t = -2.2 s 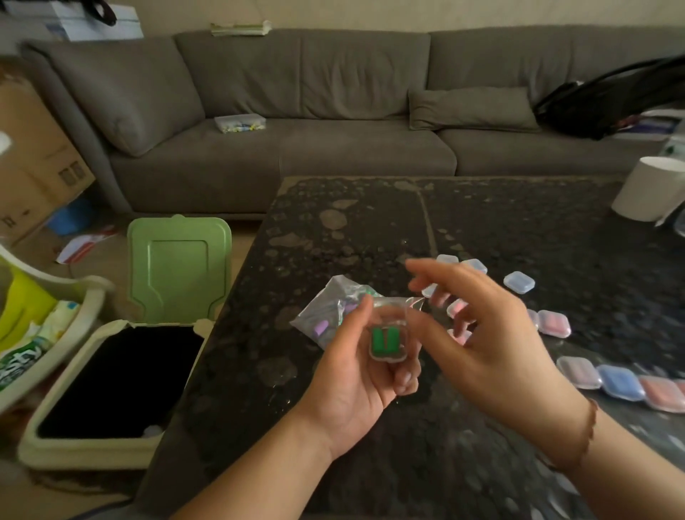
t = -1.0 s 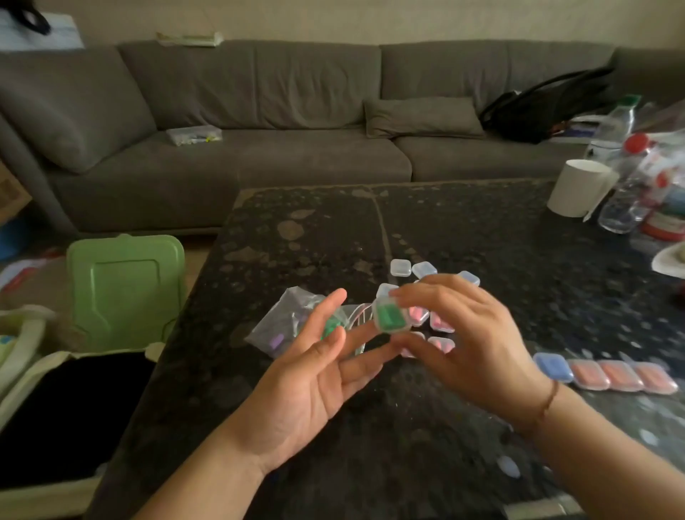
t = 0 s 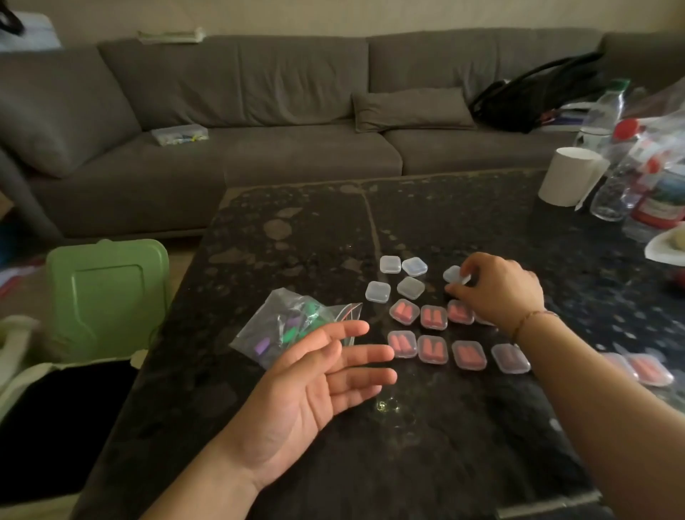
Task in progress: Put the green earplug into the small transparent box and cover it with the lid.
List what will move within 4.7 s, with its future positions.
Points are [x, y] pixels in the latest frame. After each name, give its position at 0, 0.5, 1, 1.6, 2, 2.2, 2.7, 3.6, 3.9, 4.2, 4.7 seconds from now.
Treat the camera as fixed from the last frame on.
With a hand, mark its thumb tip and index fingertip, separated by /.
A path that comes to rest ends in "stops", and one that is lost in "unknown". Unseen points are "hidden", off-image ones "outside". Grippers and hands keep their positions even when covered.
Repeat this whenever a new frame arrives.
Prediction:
small clear plastic box: [455, 276] [346, 339] [335, 336] [326, 329] [328, 336] [261, 318] [248, 323] [290, 323] [259, 317] [252, 318] [247, 320]
green foam earplug: hidden hidden hidden hidden hidden hidden hidden [285, 343] [262, 331] [253, 330] [256, 334]
left hand: [343, 340]/[366, 326] [323, 323]/[361, 319] [318, 315]/[347, 304] [319, 329]/[342, 310] [336, 346]/[355, 312] [271, 299]/[298, 301] [244, 297]/[276, 308] [280, 305]/[321, 307] [250, 293]/[290, 298] [261, 296]/[278, 296] [273, 305]/[280, 299]
right hand: [447, 281]/[460, 272] [358, 355]/[356, 327] [339, 351]/[338, 323] [346, 326]/[357, 329] [348, 310]/[341, 299] [350, 306]/[345, 302] [314, 340]/[325, 342] [288, 343]/[305, 347] [359, 323]/[360, 337] [316, 346]/[319, 341] [329, 337]/[335, 341]

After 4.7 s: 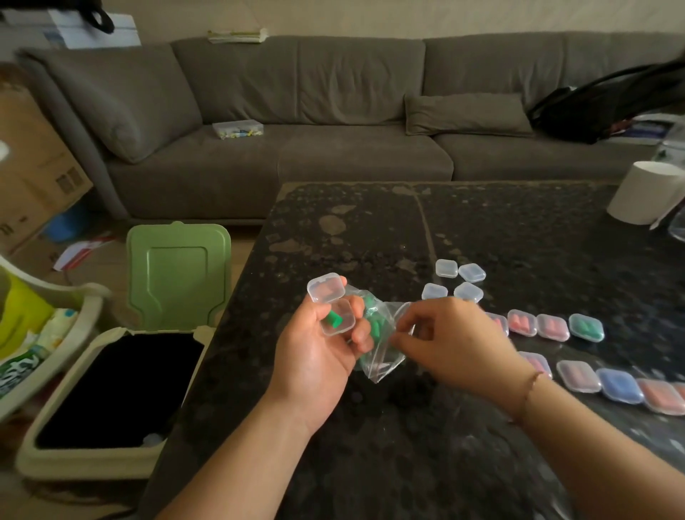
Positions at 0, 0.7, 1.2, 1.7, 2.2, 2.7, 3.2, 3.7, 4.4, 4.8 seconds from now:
small clear plastic box: [332, 306] [377, 329] [376, 330] [377, 332] [376, 328] [372, 321] [380, 333] [415, 342] [651, 337] [642, 339]
green foam earplug: [334, 319] [371, 341] [367, 339] [368, 340] [368, 338] hidden hidden hidden hidden hidden
left hand: [354, 294]/[357, 289] [385, 310]/[404, 317] [367, 301]/[404, 308] [367, 299]/[400, 306] [364, 300]/[405, 307] [363, 298]/[407, 305] [390, 329]/[399, 299] [412, 345]/[398, 279] [487, 393]/[502, 365] [472, 385]/[492, 364]
right hand: [394, 332]/[399, 336] [393, 325]/[383, 334] [387, 348]/[383, 335] [378, 349]/[384, 338] [383, 340]/[371, 336] [389, 340]/[382, 346] [402, 324]/[386, 302] [408, 364]/[411, 333] [620, 348]/[636, 337] [607, 309]/[608, 308]

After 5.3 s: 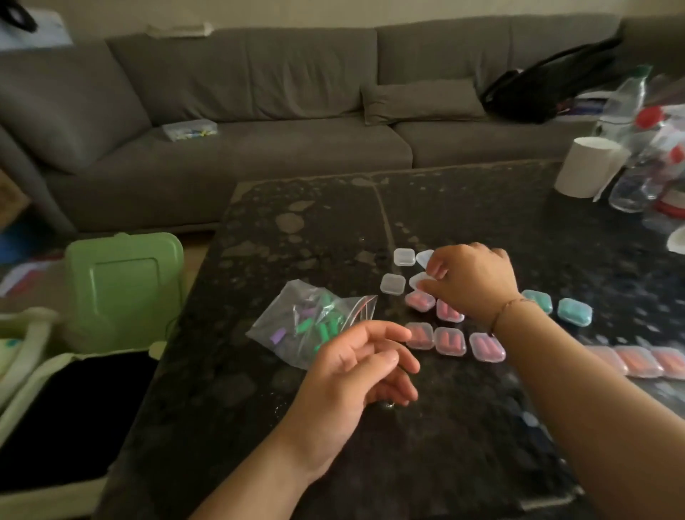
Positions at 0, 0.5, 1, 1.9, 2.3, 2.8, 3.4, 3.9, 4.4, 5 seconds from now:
small clear plastic box: [421, 282] [381, 291] [371, 325] [364, 319] [245, 301] [260, 312] [305, 318] [326, 325] [249, 300] [266, 303]
green foam earplug: hidden hidden hidden hidden hidden hidden [318, 335] [319, 357] [254, 318] [267, 322]
left hand: [393, 353]/[414, 343] [348, 315]/[398, 323] [358, 320]/[389, 314] [379, 342]/[371, 289] [241, 278]/[268, 283] [249, 288]/[281, 296] [298, 294]/[330, 299] [317, 306]/[354, 310] [229, 277]/[270, 276] [243, 280]/[285, 283]
right hand: [414, 271]/[427, 268] [384, 301]/[382, 276] [380, 337]/[373, 315] [376, 304]/[377, 296] [349, 329]/[340, 326] [305, 348]/[307, 344] [312, 314]/[327, 332] [304, 331]/[329, 352] [345, 320]/[340, 322] [319, 319]/[332, 324]

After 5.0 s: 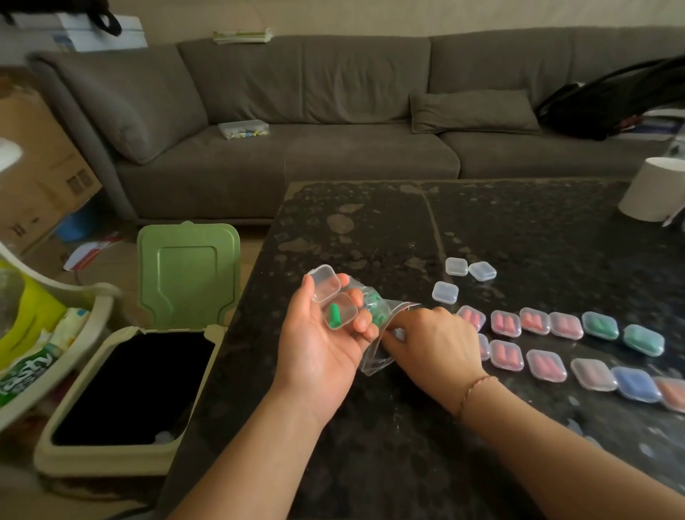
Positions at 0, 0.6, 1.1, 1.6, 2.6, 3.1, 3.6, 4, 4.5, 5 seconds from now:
small clear plastic box: [333, 298] [380, 319] [393, 332] [403, 337] [533, 336] [537, 337] [541, 338] stops
small clear plastic box: [445, 293] [445, 293] [445, 293] [445, 293] [445, 293] [445, 293] [419, 304] [417, 324] [405, 310] [402, 315]
green foam earplug: [335, 315] [379, 336] [389, 347] hidden hidden hidden hidden hidden hidden hidden
green foam earplug: hidden [395, 327] [404, 343] hidden hidden hidden hidden hidden hidden hidden
left hand: [316, 273]/[354, 280] [371, 294]/[401, 299] [400, 302]/[420, 314] [424, 336]/[367, 264] [442, 352]/[437, 306] [416, 322]/[432, 307] [392, 304]/[436, 319] [420, 312]/[423, 296] [406, 305]/[411, 291] [411, 311]/[416, 298]
right hand: [377, 319]/[387, 325] [395, 353]/[399, 351] [418, 320]/[420, 326] [416, 364]/[399, 316] [542, 332]/[535, 326] [454, 294]/[455, 277] [422, 310]/[424, 288] [406, 327]/[410, 303] [417, 318]/[419, 292] [423, 314]/[422, 304]

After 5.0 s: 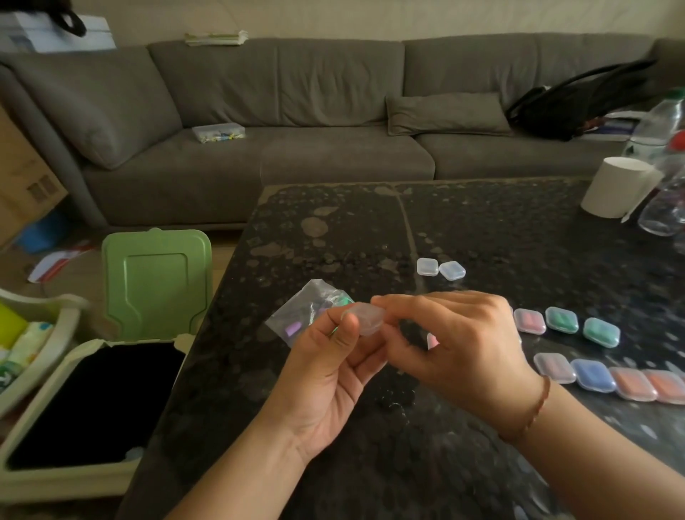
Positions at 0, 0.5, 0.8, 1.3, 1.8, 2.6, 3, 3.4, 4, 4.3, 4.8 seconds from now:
small clear plastic box: [364, 318] [366, 321] [319, 289] [278, 308] [298, 302] [332, 318] [261, 301] [271, 300] [302, 304] [331, 312] [346, 331]
green foam earplug: hidden hidden hidden hidden [362, 333] [328, 332] [261, 317] [268, 315] [299, 320] [324, 328] hidden
green foam earplug: hidden hidden hidden hidden hidden hidden hidden [358, 318] [343, 312] [344, 329] hidden
left hand: [367, 315]/[379, 300] [373, 323]/[375, 309] [324, 283]/[341, 276] [270, 291]/[299, 297] [293, 278]/[323, 303] [322, 286]/[363, 308] [242, 285]/[287, 285] [252, 285]/[295, 287] [280, 291]/[328, 285] [308, 300]/[354, 293] [350, 311]/[364, 296]
right hand: [384, 316]/[383, 306] [385, 323]/[382, 314] [384, 303]/[380, 300] [334, 320]/[341, 322] [365, 325]/[364, 317] [369, 304]/[368, 295] [355, 334]/[361, 340] [348, 319]/[349, 315] [345, 324]/[343, 298] [329, 329]/[336, 322] [350, 333]/[346, 291]

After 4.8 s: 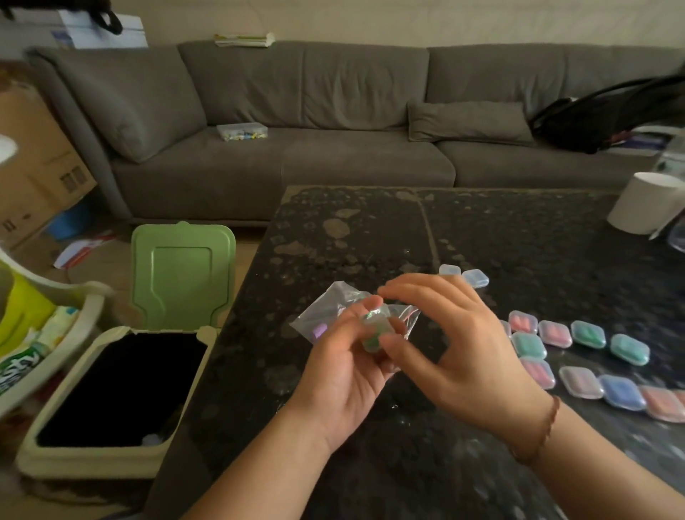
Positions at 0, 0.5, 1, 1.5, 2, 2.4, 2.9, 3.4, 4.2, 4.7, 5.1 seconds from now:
small clear plastic box: [377, 331] [410, 352] [567, 345] [554, 346] stops
small clear plastic box: [475, 278] [475, 278] [475, 278] [475, 278] [475, 277] [432, 284] [408, 324] [406, 326] [306, 288] [289, 279] [293, 276]
clear zip bag of earplugs: [334, 312] [334, 312] [334, 312] [334, 312] [334, 312] [334, 312] [334, 312] [334, 312] [334, 312] [351, 326] [366, 327]
left hand: [380, 312]/[393, 298] [430, 356]/[395, 281] [425, 352]/[425, 324] [415, 335]/[417, 320] [396, 322]/[410, 311] [387, 307]/[415, 317] [401, 315]/[419, 307] [418, 328]/[409, 302] [320, 275]/[328, 261] [317, 287]/[295, 256] [325, 288]/[313, 253]
right hand: [384, 334]/[380, 292] [410, 365]/[405, 341] [555, 352]/[564, 343] [563, 335]/[556, 340] [464, 300]/[451, 286] [440, 339]/[421, 304] [412, 351]/[422, 333] [420, 331]/[431, 337] [397, 348]/[389, 350] [394, 308]/[394, 285] [423, 311]/[409, 300]

